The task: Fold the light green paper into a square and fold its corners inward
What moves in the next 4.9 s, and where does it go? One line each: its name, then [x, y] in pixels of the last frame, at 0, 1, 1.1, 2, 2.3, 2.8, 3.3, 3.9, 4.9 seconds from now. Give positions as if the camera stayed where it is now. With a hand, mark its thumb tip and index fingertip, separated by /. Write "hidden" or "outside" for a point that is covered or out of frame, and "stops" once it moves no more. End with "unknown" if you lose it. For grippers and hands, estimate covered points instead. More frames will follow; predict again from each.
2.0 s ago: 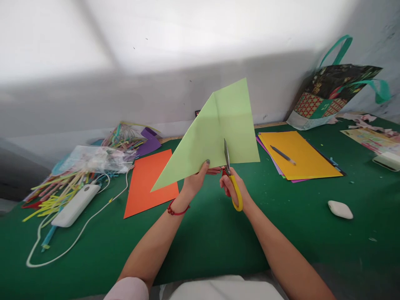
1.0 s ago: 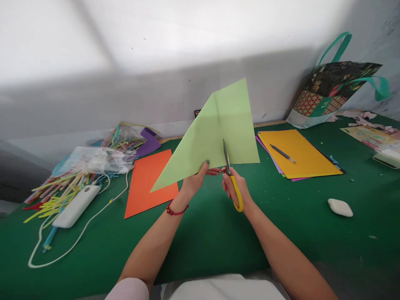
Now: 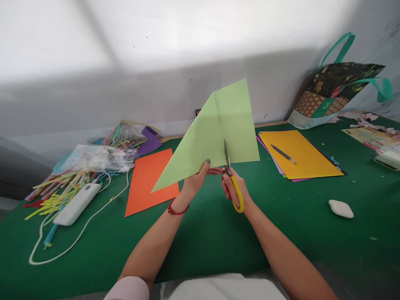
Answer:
light green paper sheet: [209, 142] [210, 142] [210, 142] [220, 147] [219, 148] [208, 155] stops
left hand: [210, 161]/[219, 170] [211, 161]/[219, 170] [210, 161]/[219, 170] [220, 165]/[226, 179] [220, 165]/[227, 179] [212, 173]/[218, 184] [209, 173]/[217, 185] stops
right hand: [222, 174]/[219, 176] [220, 174]/[220, 178] [220, 174]/[220, 178] [228, 170]/[229, 180] [226, 170]/[230, 181] [219, 174]/[224, 186] [218, 175]/[223, 187] [216, 175]/[222, 187] [219, 175]/[222, 190]

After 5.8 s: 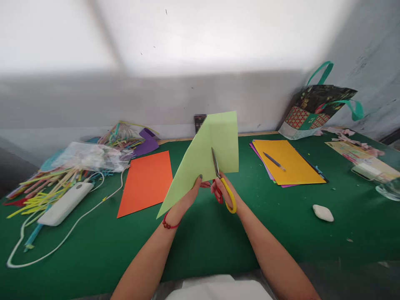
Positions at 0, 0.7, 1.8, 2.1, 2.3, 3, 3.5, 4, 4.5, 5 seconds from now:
light green paper sheet: [200, 157] [204, 162] [210, 164] [210, 164] [209, 164] [210, 164] [210, 164] [210, 165] [209, 165] [214, 169]
scissors with yellow and red handles: [219, 176] [223, 173] [227, 172] [227, 173] [227, 172] [227, 172] [227, 172] [227, 172] [227, 172] [232, 169]
left hand: [203, 175]/[210, 186] [209, 179]/[214, 188] [213, 183]/[217, 195] [212, 183]/[217, 195] [213, 183]/[218, 195] [214, 182]/[218, 196] [213, 183]/[219, 195] [213, 183]/[219, 195] [213, 183]/[218, 194] [217, 185]/[220, 197]
right hand: [215, 178]/[211, 177] [219, 176]/[216, 179] [222, 172]/[219, 178] [223, 172]/[219, 178] [223, 172]/[219, 178] [223, 172]/[218, 178] [224, 172]/[218, 178] [225, 172]/[219, 180] [223, 171]/[218, 180] [228, 169]/[218, 173]

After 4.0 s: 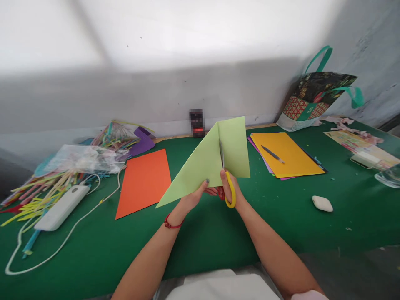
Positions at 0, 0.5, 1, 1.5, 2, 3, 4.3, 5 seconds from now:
light green paper sheet: [206, 162] [205, 162] [210, 165] [212, 166] [212, 167] [210, 169] [212, 172] [211, 173]
scissors with yellow and red handles: [224, 168] [224, 168] [229, 165] [230, 164] [231, 165] [230, 165] hidden [235, 163]
left hand: [210, 180]/[217, 192] [210, 180]/[216, 191] [214, 182]/[218, 194] [214, 183]/[220, 198] [215, 183]/[220, 199] [215, 184]/[220, 198] [218, 187]/[223, 201] [218, 186]/[223, 201]
right hand: [221, 168]/[217, 176] [220, 168]/[216, 176] [225, 165]/[215, 169] [227, 164]/[220, 170] [227, 164]/[220, 168] [227, 164]/[222, 173] unknown

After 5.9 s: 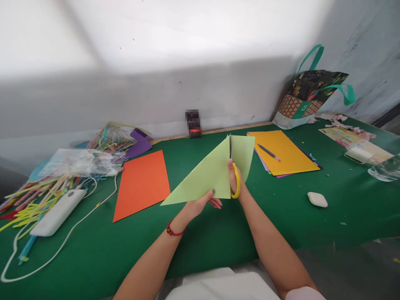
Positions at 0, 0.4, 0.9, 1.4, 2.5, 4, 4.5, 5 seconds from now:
light green paper sheet: [208, 177] [208, 177] [208, 177] [204, 176] [175, 166] [210, 165] [208, 165] [203, 160]
scissors with yellow and red handles: [231, 162] [232, 162] [232, 161] [231, 162] [244, 169] [249, 169] stops
light green paper strip: [244, 153] [244, 154] [244, 154] [249, 177] stops
left hand: [216, 188]/[221, 203] [216, 189]/[221, 204] [216, 189]/[221, 204] [213, 186]/[217, 200] [187, 171]/[192, 180] [182, 179]/[187, 173] [182, 178]/[187, 170] [184, 172]/[185, 180]

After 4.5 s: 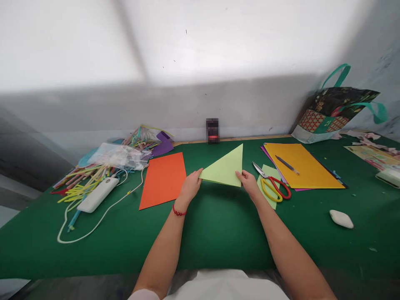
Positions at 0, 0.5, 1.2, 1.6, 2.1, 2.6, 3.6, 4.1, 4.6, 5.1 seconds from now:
light green paper sheet: [226, 168] [222, 164] [213, 173] [214, 174] [214, 171] [218, 174] [211, 166] [210, 165] [211, 168] [211, 168]
left hand: [201, 178]/[205, 171] [203, 173]/[204, 180] [202, 172]/[204, 172] [200, 171]/[204, 170] [202, 172]/[204, 169] [198, 172]/[197, 173] [186, 171]/[192, 172] [197, 172]/[198, 172] stops
right hand: [234, 170]/[236, 176] [238, 168]/[235, 174] [235, 173]/[236, 179] [237, 173]/[235, 177] [237, 170]/[238, 169] [240, 174]/[243, 167] [232, 152]/[231, 154] [228, 134]/[225, 140] [211, 133]/[207, 125] [217, 135]/[213, 129]

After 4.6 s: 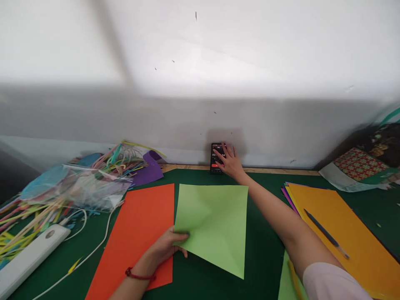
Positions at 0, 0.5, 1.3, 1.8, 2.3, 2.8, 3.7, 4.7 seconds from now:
light green paper sheet: [213, 223] [214, 224] [215, 225] [215, 225] [216, 225] [215, 226] [216, 225] [210, 192]
left hand: [190, 237]/[193, 231] [190, 238]/[194, 228] [190, 239]/[195, 232] [190, 239]/[196, 231] [190, 239]/[196, 232] [190, 239]/[195, 230] [190, 239]/[195, 229] [199, 231]/[196, 213]
right hand: [216, 161]/[213, 150] [224, 165]/[220, 156] [222, 168]/[218, 162] [222, 170]/[217, 166] [223, 166]/[220, 164] [222, 173]/[217, 171] [220, 162]/[217, 157] [266, 194]/[243, 196]

